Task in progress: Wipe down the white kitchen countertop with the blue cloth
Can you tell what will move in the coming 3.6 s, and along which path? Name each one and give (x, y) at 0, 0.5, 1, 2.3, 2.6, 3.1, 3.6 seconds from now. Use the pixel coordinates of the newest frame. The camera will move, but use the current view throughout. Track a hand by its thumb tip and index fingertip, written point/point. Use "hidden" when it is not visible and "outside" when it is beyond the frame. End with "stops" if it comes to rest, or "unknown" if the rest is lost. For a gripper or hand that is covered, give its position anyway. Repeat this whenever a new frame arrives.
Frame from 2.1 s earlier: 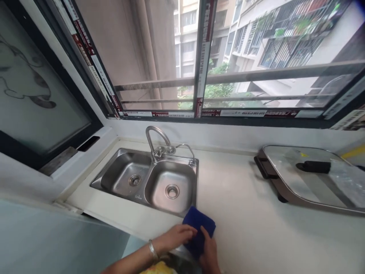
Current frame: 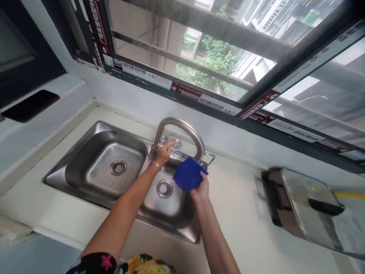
blue cloth: (189, 175) (187, 173) (183, 175) (160, 191) stops
left hand: (169, 146)/(176, 142) (168, 148)/(175, 147) (171, 148)/(176, 143) (157, 183)/(161, 184) (157, 183)/(160, 183) (157, 181)/(160, 182) (154, 178)/(162, 183)
right hand: (200, 171)/(195, 168) (197, 169)/(193, 166) (192, 169)/(189, 168) (160, 152)/(159, 153) (161, 152)/(160, 153) (161, 152)/(161, 152) (161, 158)/(163, 155)

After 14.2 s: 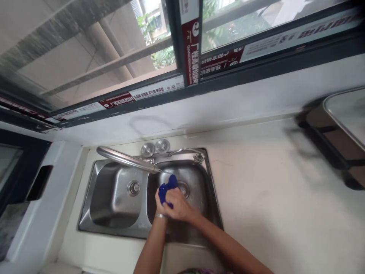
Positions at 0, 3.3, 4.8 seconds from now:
blue cloth: (168, 190) (175, 181) (184, 198)
right hand: (164, 202)/(168, 204) (176, 168)/(172, 174) (184, 185)/(181, 189)

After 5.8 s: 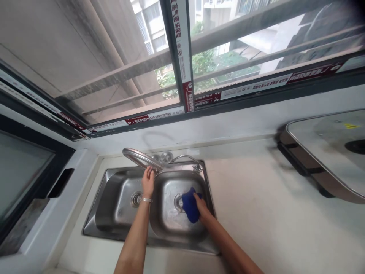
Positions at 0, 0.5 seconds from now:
blue cloth: (183, 206) (178, 217)
left hand: (152, 174)/(150, 170) (174, 209)/(181, 208)

